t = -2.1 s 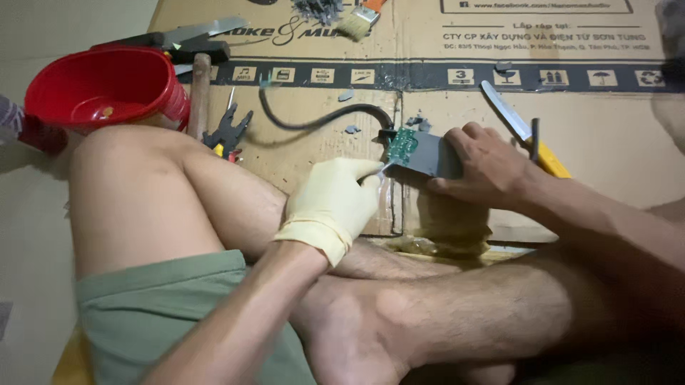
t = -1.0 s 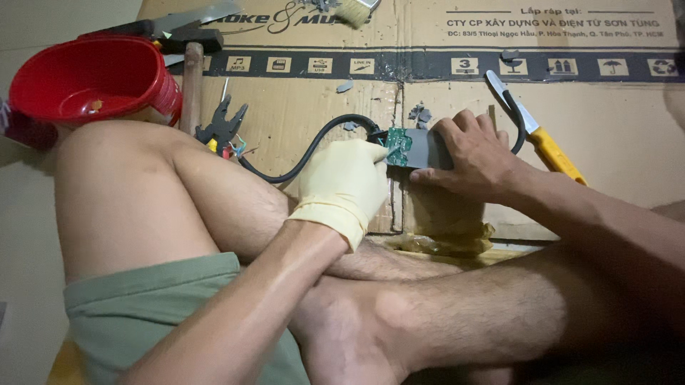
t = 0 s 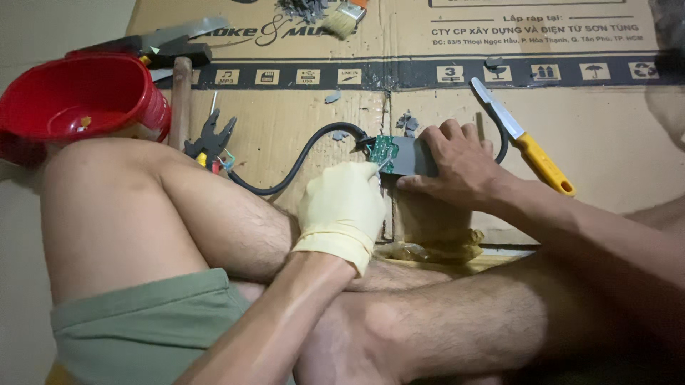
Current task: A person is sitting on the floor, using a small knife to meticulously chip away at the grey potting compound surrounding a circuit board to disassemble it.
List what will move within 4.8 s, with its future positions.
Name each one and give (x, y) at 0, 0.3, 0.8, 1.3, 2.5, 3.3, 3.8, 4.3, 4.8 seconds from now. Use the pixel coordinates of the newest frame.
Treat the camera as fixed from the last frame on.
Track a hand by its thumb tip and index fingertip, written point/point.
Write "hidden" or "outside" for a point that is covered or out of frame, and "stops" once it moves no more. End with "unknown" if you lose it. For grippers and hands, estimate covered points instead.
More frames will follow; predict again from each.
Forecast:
left hand: (372, 179)/(382, 173) (368, 175)/(374, 170) (369, 169)/(372, 166) (368, 165)/(367, 164) (358, 183)/(364, 179) (368, 181)/(374, 174) (359, 173)/(366, 165) (366, 174)/(371, 165) (369, 176)/(373, 171)

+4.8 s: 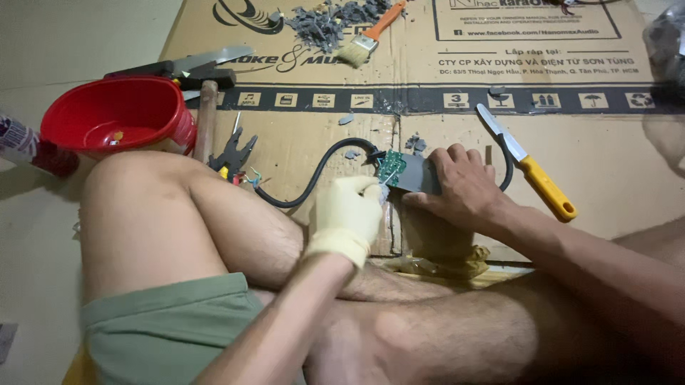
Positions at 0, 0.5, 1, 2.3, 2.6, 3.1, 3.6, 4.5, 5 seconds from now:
circuit board in grey potting compound with black cables: (414, 173) (414, 174) (413, 175) (412, 172) (414, 173) (414, 173) (408, 176) (403, 179) (396, 178)
left hand: (379, 192)/(383, 188) (383, 200)/(389, 193) (382, 205)/(387, 204) (368, 201)/(374, 199) (372, 206)/(381, 202) (378, 208)/(380, 209) (378, 200)/(387, 194) (379, 209)/(383, 204) (380, 188)/(384, 182)
right hand: (405, 196)/(430, 163) (404, 197)/(431, 164) (405, 201)/(429, 165) (410, 197)/(430, 163) (404, 199)/(430, 162) (406, 194)/(437, 169) (389, 194)/(432, 179) (390, 208)/(425, 176) (375, 216)/(416, 175)

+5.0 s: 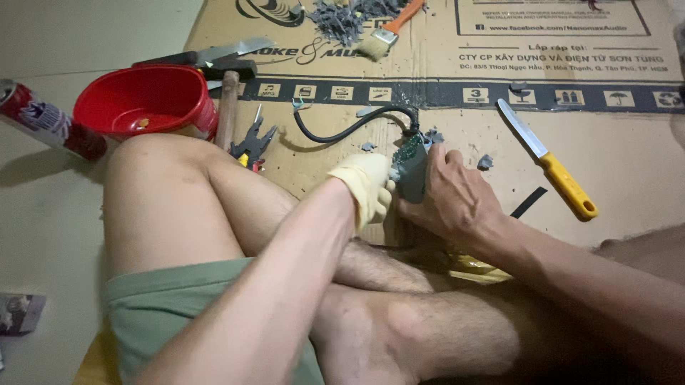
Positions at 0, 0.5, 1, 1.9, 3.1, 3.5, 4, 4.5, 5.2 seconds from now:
small metal knife: (394, 173) (391, 169) (394, 178) (384, 167) (381, 174) (380, 175) (382, 173) (389, 172) (388, 171)
left hand: (396, 181)/(400, 175) (388, 190)/(387, 194) (388, 188)/(392, 193) (379, 174)/(389, 174) (379, 186)/(390, 184) (377, 185)/(385, 183) (381, 182)/(389, 180) (389, 194)/(388, 196) (382, 183)/(386, 188)

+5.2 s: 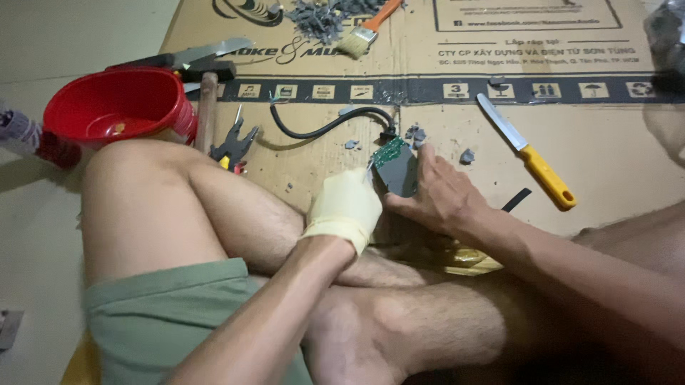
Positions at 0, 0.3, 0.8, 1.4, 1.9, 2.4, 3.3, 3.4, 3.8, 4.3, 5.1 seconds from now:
circuit board in grey potting compound with black cables: (396, 169) (398, 171) (427, 165) (420, 166) (421, 166) (421, 164) (419, 167) (417, 163) (416, 166) (421, 167) (414, 175)
small metal knife: (369, 168) (369, 172) (379, 180) (400, 183) hidden hidden (398, 164) (391, 170) (396, 174) (413, 178) (390, 173)
left hand: (364, 180)/(369, 185) (363, 179)/(369, 182) (372, 192)/(374, 194) (391, 202)/(398, 198) (396, 199)/(398, 185) (391, 192)/(399, 176) (397, 169)/(401, 170) (389, 175)/(396, 179) (381, 189)/(392, 186) (400, 185)/(417, 175) (370, 186)/(386, 172)
right hand: (376, 193)/(419, 167) (376, 200)/(422, 169) (430, 199)/(443, 157) (418, 199)/(441, 156) (425, 200)/(441, 156) (426, 199)/(442, 156) (403, 180)/(432, 153) (397, 173)/(424, 153) (409, 160)/(416, 150) (429, 177)/(421, 155) (419, 179)/(420, 154)

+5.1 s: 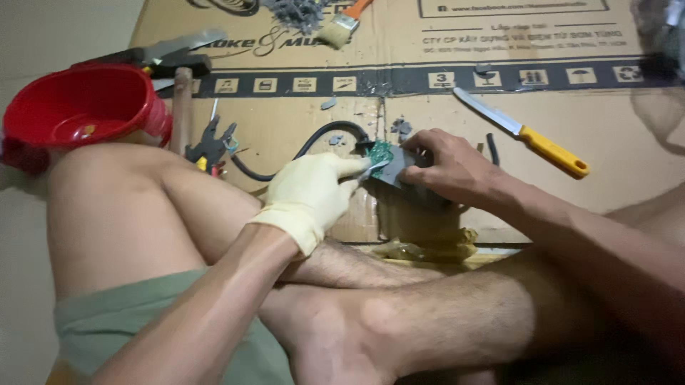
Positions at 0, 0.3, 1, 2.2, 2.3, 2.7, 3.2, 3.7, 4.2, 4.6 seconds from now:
small chip of grey potting compound: hidden hidden hidden hidden hidden hidden (393, 164) (407, 139) (435, 142) (459, 145)
left hand: (354, 183)/(371, 167) (357, 180)/(372, 163) (363, 180)/(375, 159) (360, 180)/(374, 163) (358, 181)/(374, 165) (362, 181)/(378, 165) (367, 181)/(379, 162) (355, 172)/(366, 153) (357, 176)/(373, 164) (354, 184)/(374, 170)
right hand: (406, 174)/(406, 147) (402, 174)/(404, 149) (395, 161)/(401, 148) (408, 150)/(399, 145) (406, 154)/(399, 148) (410, 152)/(399, 147) (406, 161)/(395, 154) (425, 140)/(425, 138) (407, 157)/(417, 144) (389, 191)/(414, 160)

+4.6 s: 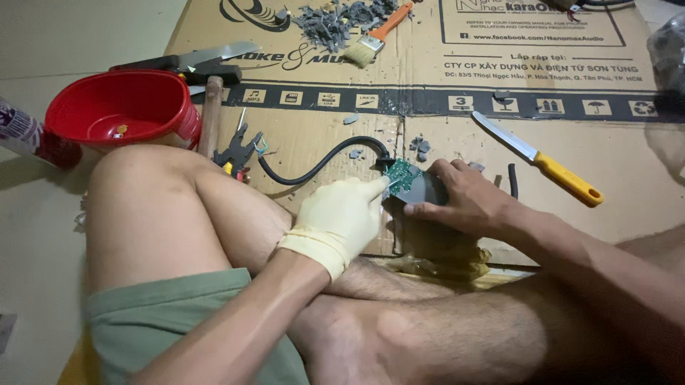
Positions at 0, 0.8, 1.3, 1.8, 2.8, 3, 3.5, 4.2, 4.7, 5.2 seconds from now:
small metal knife: (393, 184) (397, 182) (411, 181) (400, 180) (400, 179) (401, 180) (404, 184) (406, 183) (409, 179) (406, 172)
left hand: (374, 199)/(392, 187) (380, 196)/(398, 184) (397, 192)/(418, 177) (383, 201)/(396, 186) (382, 200)/(395, 189) (381, 201)/(394, 193) (389, 199)/(402, 198) (393, 195)/(406, 195) (400, 189)/(414, 186) (401, 181)/(403, 186)

